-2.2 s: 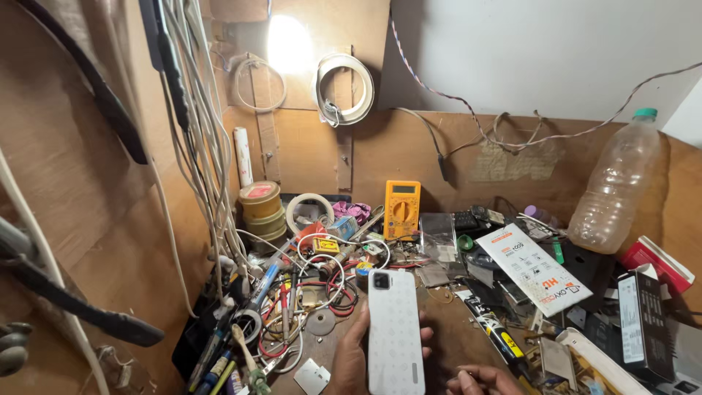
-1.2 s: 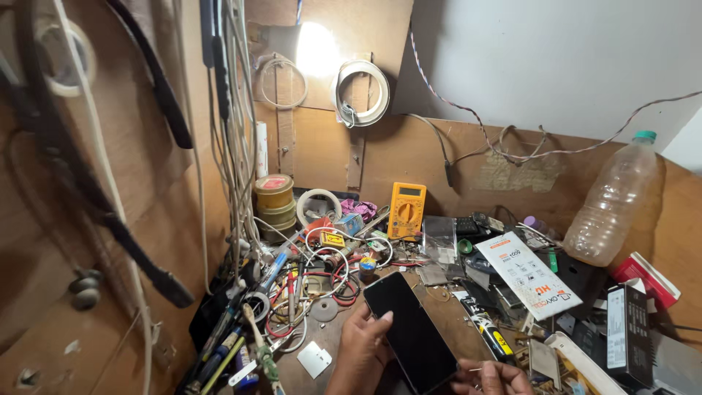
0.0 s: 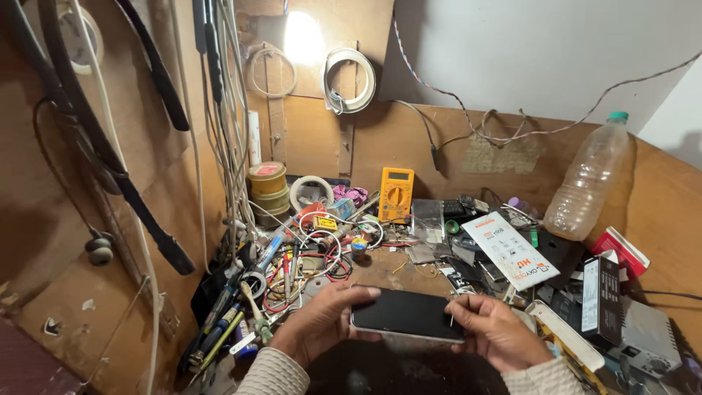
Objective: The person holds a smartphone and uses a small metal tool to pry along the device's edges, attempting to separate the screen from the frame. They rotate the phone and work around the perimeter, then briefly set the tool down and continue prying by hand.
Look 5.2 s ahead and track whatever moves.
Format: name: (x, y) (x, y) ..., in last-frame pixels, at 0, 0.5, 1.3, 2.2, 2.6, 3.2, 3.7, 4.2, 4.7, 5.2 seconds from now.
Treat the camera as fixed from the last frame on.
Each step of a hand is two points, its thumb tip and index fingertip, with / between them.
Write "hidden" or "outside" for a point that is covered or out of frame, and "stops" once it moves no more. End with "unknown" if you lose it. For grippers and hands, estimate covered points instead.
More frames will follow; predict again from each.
white smartphone: (407, 315) (385, 309) (342, 280) (342, 287) (348, 287) (356, 287) (359, 288) (361, 290) (366, 293) (374, 294)
left hand: (376, 289)/(384, 288) (381, 315)/(382, 296) (339, 270)/(346, 274) (340, 275)/(351, 274) (346, 276)/(356, 275) (357, 279)/(360, 277) (361, 279)/(363, 278) (365, 282)/(365, 281) (375, 289)/(371, 284) (387, 285)/(377, 287)
right hand: (457, 308)/(448, 308) (464, 255)/(458, 257) (394, 311)/(393, 302) (378, 314)/(377, 307) (384, 314)/(384, 307) (390, 303)/(392, 296) (391, 304)/(393, 296) (389, 310)/(392, 302) (395, 315)/(396, 309) (427, 325)/(434, 323)

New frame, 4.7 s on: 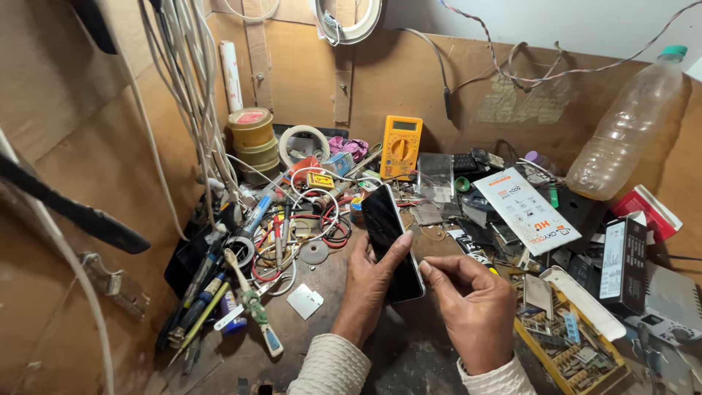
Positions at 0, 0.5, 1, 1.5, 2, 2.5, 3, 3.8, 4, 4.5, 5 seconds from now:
white smartphone: (393, 242) (400, 245) (398, 245) (402, 251) (402, 258) (396, 258) (390, 257) (374, 254) (359, 251) (366, 250) (369, 253)
left hand: (405, 238)/(397, 234) (417, 234)/(402, 237) (424, 239)/(388, 231) (429, 250)/(382, 235) (427, 258)/(381, 243) (421, 257)/(378, 242) (415, 258)/(375, 243) (395, 246)/(368, 246) (374, 238)/(369, 239) (374, 232)/(365, 228) (384, 238)/(342, 201)
right hand: (427, 267)/(426, 260) (454, 278)/(461, 276) (432, 282)/(430, 287) (429, 289)/(437, 295) (431, 295)/(435, 305) (427, 295)/(426, 306) (432, 297)/(429, 306) (439, 300)/(442, 308) (437, 293)/(438, 293) (389, 289)/(395, 281) (405, 296)/(400, 282)

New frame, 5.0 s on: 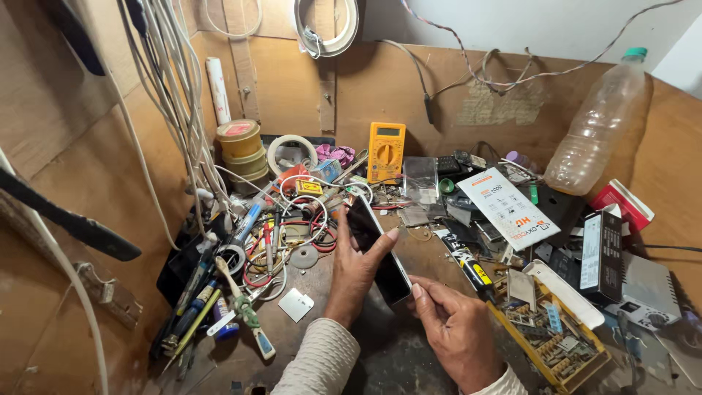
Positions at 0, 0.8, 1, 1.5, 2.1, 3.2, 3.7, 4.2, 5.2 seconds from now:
white smartphone: (380, 250) (389, 258) (393, 260) (394, 264) (399, 263) (395, 267) (394, 268) (393, 271) (392, 279)
left hand: (394, 235)/(350, 202) (408, 245)/(367, 205) (411, 250)/(370, 208) (416, 255)/(370, 211) (403, 244)/(374, 215) (394, 243)/(368, 221) (395, 245)/(365, 222) (393, 247)/(364, 223) (383, 249)/(364, 230)
right hand: (416, 290)/(410, 278) (427, 303)/(420, 288) (429, 304)/(424, 296) (429, 302)/(424, 299) (434, 294)/(430, 293) (431, 295)/(428, 291) (428, 293)/(422, 283) (426, 293)/(420, 288) (421, 292)/(420, 288)

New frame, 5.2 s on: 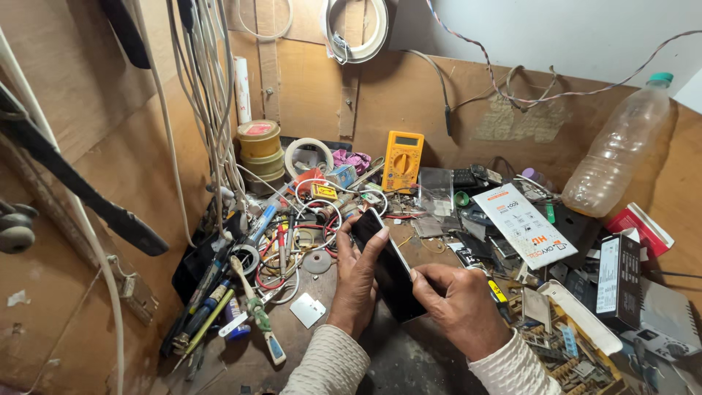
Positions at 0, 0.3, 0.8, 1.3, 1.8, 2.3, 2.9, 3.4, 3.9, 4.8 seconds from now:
white smartphone: (387, 264) (387, 265) (392, 270) (397, 275) (398, 275) (403, 279) (400, 280) (402, 281) (395, 260) (386, 270)
left hand: (380, 234)/(363, 218) (378, 233)/(362, 219) (371, 231)/(365, 220) (375, 237)/(367, 224) (372, 235)/(369, 224) (376, 237)/(377, 228) (387, 244)/(376, 229) (402, 251)/(385, 237) (424, 263)/(387, 227) (412, 286)/(373, 222)
right hand: (414, 278)/(414, 276) (412, 278)/(413, 275) (406, 265)/(408, 261) (401, 251)/(409, 255) (395, 240)/(392, 231) (395, 228)/(382, 216) (393, 233)/(391, 231) (456, 290)/(441, 283) (475, 278)/(462, 272) (423, 264)/(417, 245)

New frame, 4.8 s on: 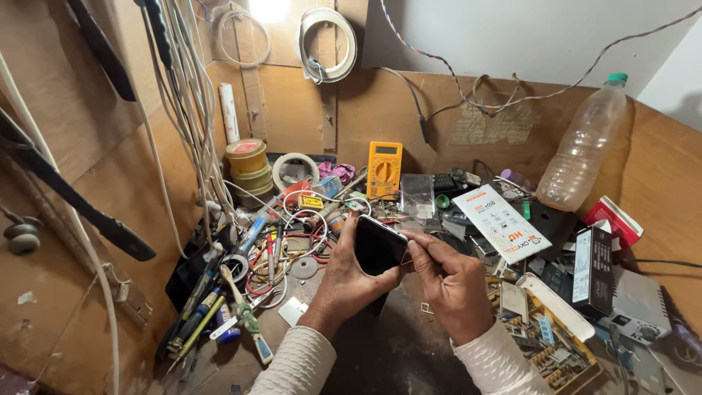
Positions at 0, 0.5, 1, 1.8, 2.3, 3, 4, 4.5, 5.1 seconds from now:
white smartphone: (378, 257) (373, 258) (369, 258) (349, 298) (370, 299) (368, 284) (367, 277) (371, 279) (362, 282)
left hand: (403, 270)/(365, 215) (398, 271)/(369, 225) (393, 272)/(368, 234) (358, 290)/(347, 274) (342, 312)/(334, 267) (386, 277)/(390, 286) (377, 275)/(384, 284) (376, 276)/(384, 279) (353, 282)/(371, 274)
right hand: (412, 248)/(406, 232) (407, 248)/(401, 232) (401, 251)/(398, 238) (361, 319)/(388, 259) (390, 316)/(384, 293) (378, 342)/(362, 318) (209, 303)/(196, 299) (200, 313)/(198, 304) (320, 273)/(317, 260)

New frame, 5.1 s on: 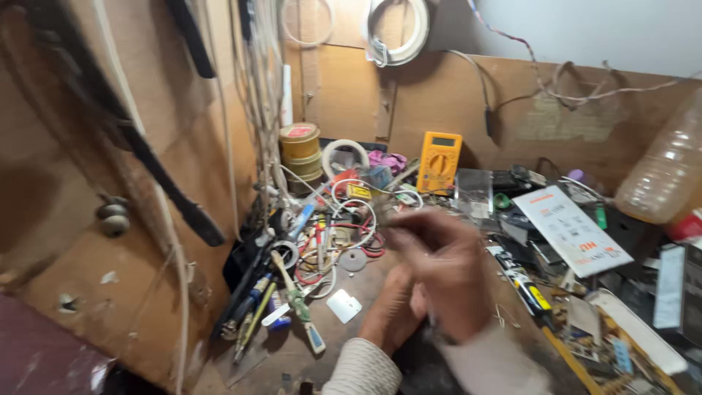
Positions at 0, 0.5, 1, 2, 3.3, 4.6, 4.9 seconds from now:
white smartphone: (422, 258) (415, 259) (413, 257) (413, 244) stops
flat metal pry blade with taped handle: (384, 214) (507, 284) (485, 291) (473, 300) (439, 313) (461, 290) (462, 291)
left hand: (416, 256)/(433, 251) (407, 239)/(422, 251) (407, 238)/(420, 249) (400, 215)/(426, 236) (410, 219)/(422, 237) (409, 215)/(419, 231) (410, 216)/(420, 223)
right hand: (394, 239)/(392, 225) (510, 302)/(498, 271) (494, 291)/(484, 277) (476, 288)/(467, 279) (437, 327)/(448, 308) (438, 276)/(439, 263) (438, 278)/(439, 262)

